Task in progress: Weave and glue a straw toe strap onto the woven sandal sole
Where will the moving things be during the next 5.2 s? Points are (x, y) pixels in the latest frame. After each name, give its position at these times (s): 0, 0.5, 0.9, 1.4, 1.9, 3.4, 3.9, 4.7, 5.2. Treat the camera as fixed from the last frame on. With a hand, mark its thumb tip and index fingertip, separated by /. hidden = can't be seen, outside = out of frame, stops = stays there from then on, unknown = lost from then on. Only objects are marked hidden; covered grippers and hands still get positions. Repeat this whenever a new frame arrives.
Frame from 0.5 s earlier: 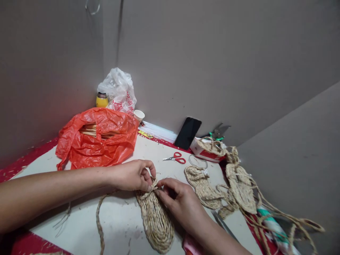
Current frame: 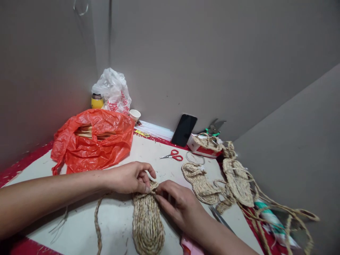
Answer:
woven straw sandal sole with toe strap: (148, 220) (149, 218) (146, 218) (150, 207) (179, 199) (161, 218) (161, 218) (156, 221) (153, 222)
left hand: (151, 193)/(156, 182) (150, 196)/(156, 181) (145, 191)/(155, 179) (153, 185)/(155, 169) (164, 162)/(162, 141) (161, 191)/(164, 181) (159, 189)/(160, 174) (158, 191)/(157, 180) (156, 193)/(156, 182)
right hand: (160, 196)/(156, 196) (159, 194)/(153, 187) (158, 193)/(148, 189) (166, 190)/(156, 180) (202, 196)/(196, 188) (170, 189)/(161, 187) (173, 205)/(160, 197) (181, 198)/(173, 189) (161, 200)/(158, 201)

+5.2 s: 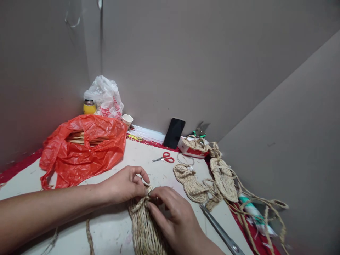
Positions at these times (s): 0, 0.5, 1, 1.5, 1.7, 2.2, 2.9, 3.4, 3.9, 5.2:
woven straw sandal sole with toe strap: (146, 225) (143, 226) (143, 227) (142, 229) (145, 211) (172, 203) hidden hidden hidden hidden
left hand: (148, 195)/(148, 185) (145, 194)/(147, 186) (144, 193)/(148, 185) (141, 204)/(148, 189) (143, 186)/(145, 172) (167, 182)/(167, 148) unknown
right hand: (153, 202)/(151, 203) (151, 202)/(146, 203) (152, 203)/(144, 197) (151, 203)/(142, 200) (166, 197)/(159, 188) (206, 215)/(193, 170) unknown

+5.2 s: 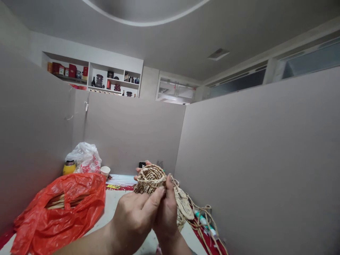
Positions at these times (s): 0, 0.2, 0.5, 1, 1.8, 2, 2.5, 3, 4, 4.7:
woven straw sandal sole with toe strap: (150, 184) (148, 184) (150, 183) (151, 183) (148, 190) (148, 190) (143, 185) (147, 188) (147, 189) (146, 190)
left hand: (154, 203)/(162, 190) (154, 201)/(160, 193) (153, 199)/(159, 204) (154, 204)/(162, 195) (148, 186)/(142, 167) (149, 188)/(147, 176) (146, 182)/(146, 173) (152, 187)/(152, 181) (154, 186)/(151, 178) (153, 186)/(150, 179)
right hand: (164, 173)/(149, 163) (163, 175)/(147, 165) (163, 175)/(148, 166) (163, 172)/(148, 164) (162, 166)/(147, 163) (161, 165)/(147, 163) (159, 192)/(159, 184) (159, 191)/(157, 185) (161, 187)/(159, 185) (158, 181)/(160, 180)

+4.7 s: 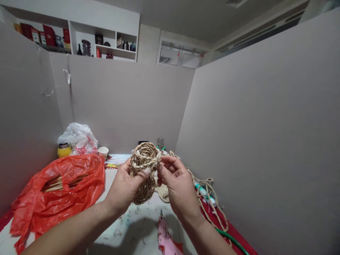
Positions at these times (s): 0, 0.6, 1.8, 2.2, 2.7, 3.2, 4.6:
woven straw sandal sole with toe strap: (144, 173) (143, 175) (143, 176) (144, 176) (142, 180) (142, 181) (147, 179)
left hand: (152, 168)/(148, 159) (151, 171)/(148, 162) (156, 172)/(152, 164) (156, 172)/(153, 164) (158, 174)/(155, 165) (158, 176)/(156, 171) (159, 178)/(156, 175)
right hand: (158, 162)/(160, 160) (155, 165)/(156, 167) (156, 170)/(154, 168) (156, 172)/(154, 165) (155, 173)/(154, 171) (155, 175)/(160, 176) (155, 175)/(160, 172)

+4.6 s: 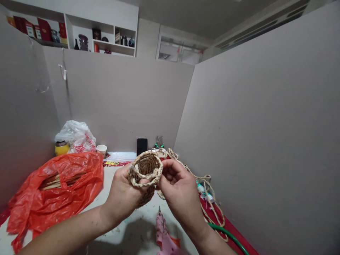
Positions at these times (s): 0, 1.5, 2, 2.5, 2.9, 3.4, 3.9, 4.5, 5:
woven straw sandal sole with toe strap: (145, 177) (140, 182) (140, 179) (138, 179) (138, 179) (138, 181) (139, 181) (139, 187) (140, 186)
left hand: (157, 176)/(154, 173) (158, 181)/(156, 168) (155, 175)/(153, 164) (152, 179)/(151, 166) (152, 178)/(150, 169) (151, 170)/(150, 167) (151, 170)/(148, 164) (152, 177)/(151, 167) (153, 177)/(153, 173)
right hand: (153, 173)/(158, 170) (155, 177)/(162, 173) (151, 173)/(159, 169) (152, 174)/(159, 171) (153, 174)/(157, 169) (155, 174)/(156, 174) (152, 172)/(153, 172) (156, 174)/(156, 172) (156, 173)/(154, 180)

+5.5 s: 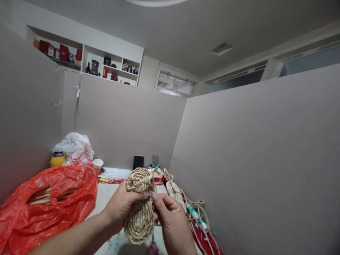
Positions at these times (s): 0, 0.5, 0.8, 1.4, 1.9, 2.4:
right hand: (152, 193)/(151, 208) (159, 191)/(158, 185) (156, 195)/(154, 191) (163, 190)/(163, 179) (155, 191)/(154, 196) (152, 193)/(152, 193)

